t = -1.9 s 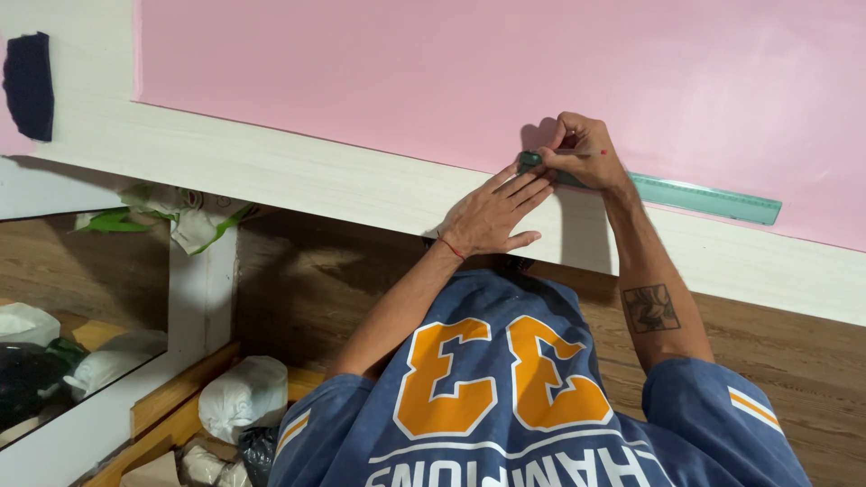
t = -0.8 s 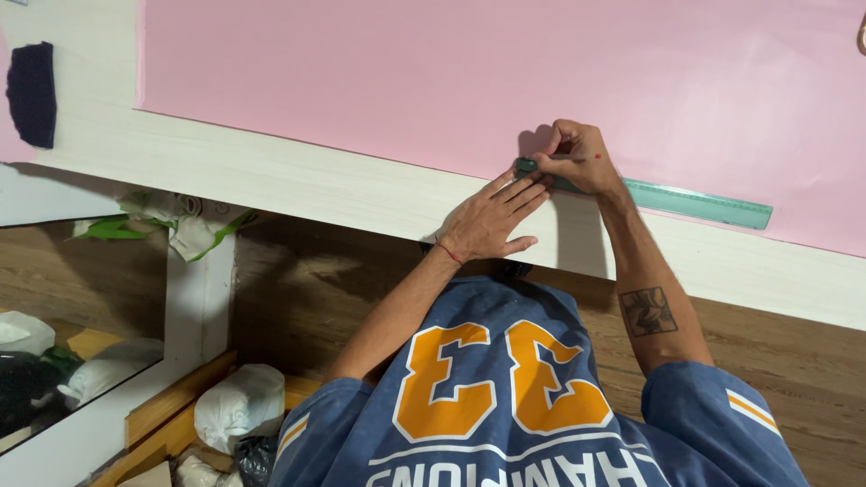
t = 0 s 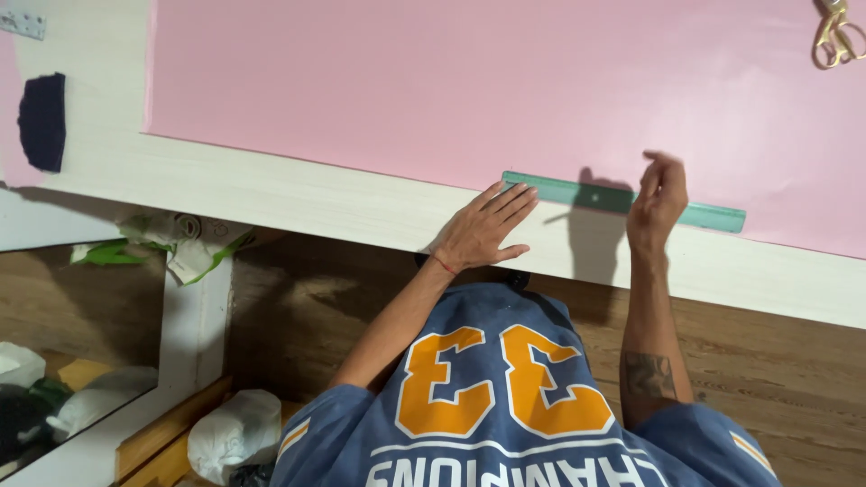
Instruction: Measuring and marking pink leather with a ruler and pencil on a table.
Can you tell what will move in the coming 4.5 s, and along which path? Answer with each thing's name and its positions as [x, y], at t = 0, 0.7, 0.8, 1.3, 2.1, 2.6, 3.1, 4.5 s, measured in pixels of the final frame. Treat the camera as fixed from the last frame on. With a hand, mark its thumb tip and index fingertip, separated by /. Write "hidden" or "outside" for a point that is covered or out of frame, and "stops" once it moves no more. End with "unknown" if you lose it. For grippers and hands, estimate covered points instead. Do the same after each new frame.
green transparent ruler: [621, 200] [548, 191] [529, 189] [446, 176] [448, 173] [449, 173] [474, 181] [525, 195]
pen with red end: [585, 198] [608, 222] [613, 223] [556, 228] [562, 226] [561, 226] [602, 219] [466, 171]
left hand: [528, 248]/[534, 201] [485, 228]/[478, 187] [454, 219]/[443, 181] [392, 200]/[368, 166] [394, 197]/[371, 166] [393, 195]/[371, 166] [419, 209]/[397, 178] [455, 234]/[446, 202]
right hand: [652, 162]/[639, 151] [601, 209]/[611, 187] [605, 212]/[611, 191] [558, 216]/[552, 199] [554, 204]/[558, 196] [554, 207]/[558, 198] [615, 206]/[579, 194] [432, 174]/[443, 168]

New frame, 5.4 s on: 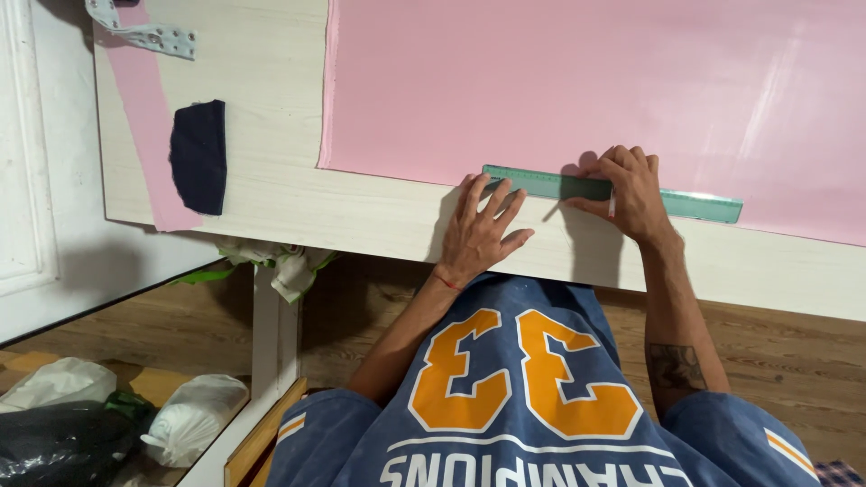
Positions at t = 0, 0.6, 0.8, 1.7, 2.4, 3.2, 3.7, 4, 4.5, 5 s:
green transparent ruler: [609, 192] [609, 192] [606, 195] [612, 196] [613, 195] [618, 198] [625, 215] [608, 213] [762, 307] outside
pen with red end: [612, 200] [612, 200] [609, 167] [539, 167] [539, 164] [557, 159] [709, 269] [729, 320] outside outside
left hand: [533, 229]/[522, 194] [533, 230]/[521, 196] [534, 231]/[521, 197] [533, 229]/[520, 200] [532, 227]/[520, 198] [536, 230]/[523, 199] [518, 240]/[520, 220] [503, 232]/[516, 219] [705, 294]/[717, 289] outside
right hand: [570, 204]/[581, 175] [572, 193]/[582, 170] [623, 144]/[583, 139] [497, 171]/[510, 164] [497, 167]/[511, 159] [514, 151]/[526, 149] [701, 241]/[693, 230] [725, 294]/[718, 285] outside outside

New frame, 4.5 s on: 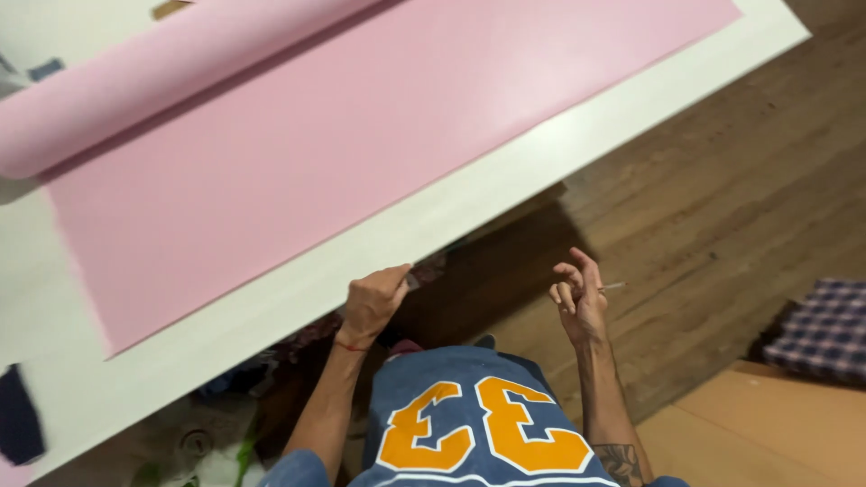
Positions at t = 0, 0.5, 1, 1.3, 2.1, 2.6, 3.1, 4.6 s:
green transparent ruler: [469, 253] [630, 243] [710, 142] [730, 108] outside [609, 4] [593, 33] [594, 31]
pen with red end: [601, 287] [708, 270] [801, 206] [823, 156] outside outside outside outside
gold-handled scissors: hidden outside outside outside [459, 134] [464, 160] [490, 64] [655, 111]
left hand: [403, 278]/[408, 269] [537, 232]/[539, 227] outside outside [451, 147]/[454, 134] [453, 169]/[457, 164] [474, 94]/[472, 88] [584, 98]/[565, 74]
right hand: [590, 267]/[577, 251] [699, 253]/[692, 237] [791, 175]/[800, 173] [802, 137]/[802, 136] outside outside [663, 7]/outside outside

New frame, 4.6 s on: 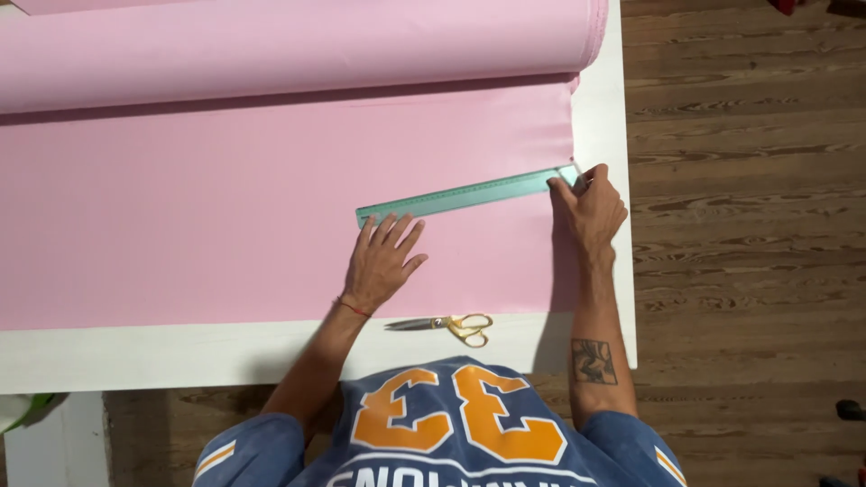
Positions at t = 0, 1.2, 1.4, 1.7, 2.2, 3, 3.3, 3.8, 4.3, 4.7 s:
green transparent ruler: [468, 196] [449, 169] [447, 169] [448, 168] [458, 167] [493, 170] [485, 170] [485, 167] stops
pen with red end: [580, 174] [552, 182] [550, 182] [550, 181] [607, 178] [437, 155] [436, 157] [435, 157] [440, 145] [493, 173]
left hand: [428, 257]/[421, 225] [389, 214]/[372, 182] [388, 213]/[372, 182] [388, 212]/[372, 180] [400, 214]/[384, 182] [444, 221]/[425, 185] [440, 221]/[422, 187] stops
right hand: [550, 179]/[583, 183] [538, 177]/[553, 162] [538, 177]/[552, 163] [539, 174]/[551, 160] [605, 158]/[582, 164] [409, 168]/[420, 162] [409, 168]/[420, 163] [405, 165]/[418, 161] [415, 143]/[420, 134] [457, 172]/[464, 152]

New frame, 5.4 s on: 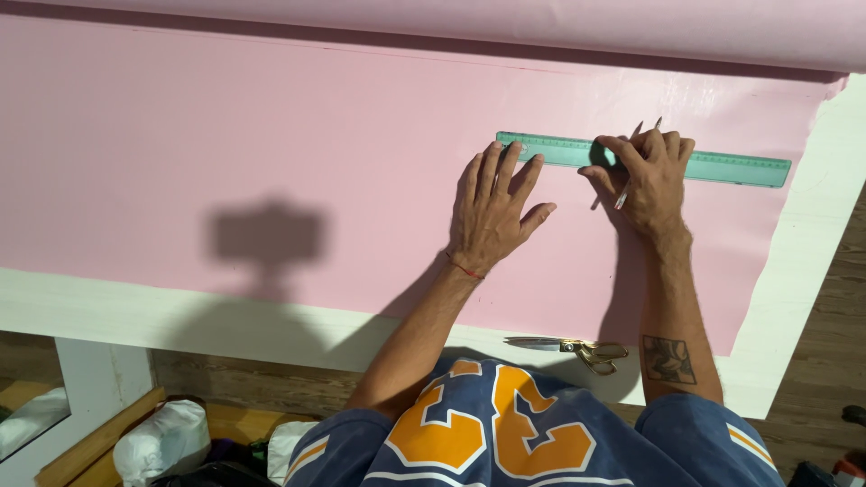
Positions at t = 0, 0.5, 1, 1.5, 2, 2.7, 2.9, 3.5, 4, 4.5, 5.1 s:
green transparent ruler: [643, 160] [645, 159] [642, 157] [639, 158] [635, 160] [636, 161] [636, 160] [640, 165] [394, 195] [420, 222] [431, 200]
pen with red end: [632, 180] [629, 181] [630, 188] [562, 125] [558, 131] [558, 132] [558, 131] [589, 146] [614, 237] [631, 301] [628, 326]
gold-handled scissors: [574, 348] [574, 348] [574, 348] [574, 348] [574, 348] [574, 348] [574, 348] [574, 348] [550, 365] [618, 291] [623, 280]
left hand: [556, 205]/[538, 158] [556, 205]/[538, 159] [554, 202]/[537, 158] [553, 206]/[536, 159] [552, 205]/[535, 160] [550, 207]/[533, 163] [551, 207]/[533, 163] [551, 213]/[529, 182] [366, 174]/[319, 148] [423, 217]/[411, 131] [438, 200]/[434, 113]
right hand: [581, 167]/[599, 138] [582, 167]/[600, 138] [609, 155]/[605, 128] [524, 135]/[545, 126] [520, 138]/[544, 130] [518, 138]/[542, 130] [518, 138]/[543, 131] [552, 130]/[556, 118] [547, 364]/[548, 329] [616, 286]/[625, 279] [634, 296]/[608, 281]

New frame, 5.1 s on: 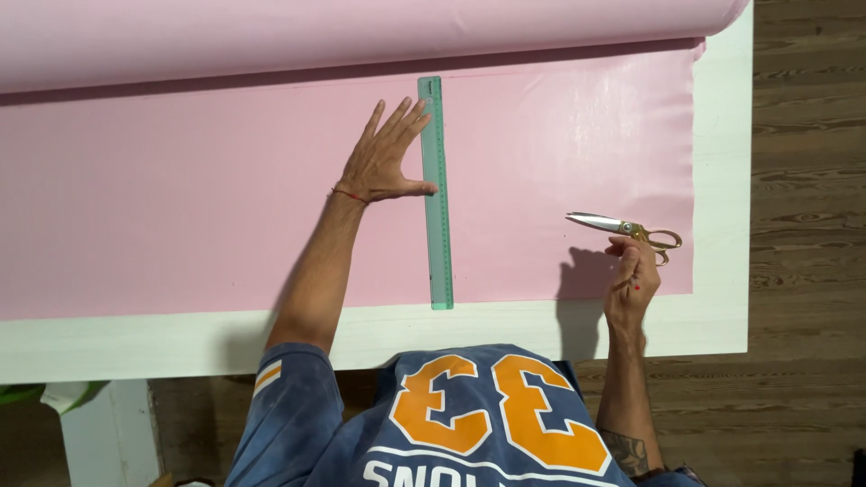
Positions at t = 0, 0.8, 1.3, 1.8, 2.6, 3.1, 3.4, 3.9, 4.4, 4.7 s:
green transparent ruler: [436, 193] [433, 186] [434, 185] [434, 188] [432, 189] [434, 189] [438, 183] [367, 184] [377, 143] [400, 110]
pen with red end: [632, 275] [617, 261] [617, 252] [536, 167] [457, 95] [469, 130] [488, 300] [550, 267] [492, 186] [525, 147]
left hand: [442, 191]/[428, 118] [434, 202]/[427, 116] [436, 199]/[428, 114] [437, 200]/[425, 117] [436, 201]/[423, 117] [437, 200]/[426, 118] [440, 195]/[428, 114] [343, 189]/[303, 150] [346, 212]/[325, 170] [363, 178]/[343, 134]
right hand: [631, 245]/[606, 239] [614, 234]/[592, 227] [622, 229]/[592, 219] [547, 144]/[531, 148] [450, 90]/[458, 90] [452, 125]/[462, 126] [471, 303]/[479, 301] [536, 253]/[527, 244] [466, 177]/[464, 157] [496, 133]/[503, 114]

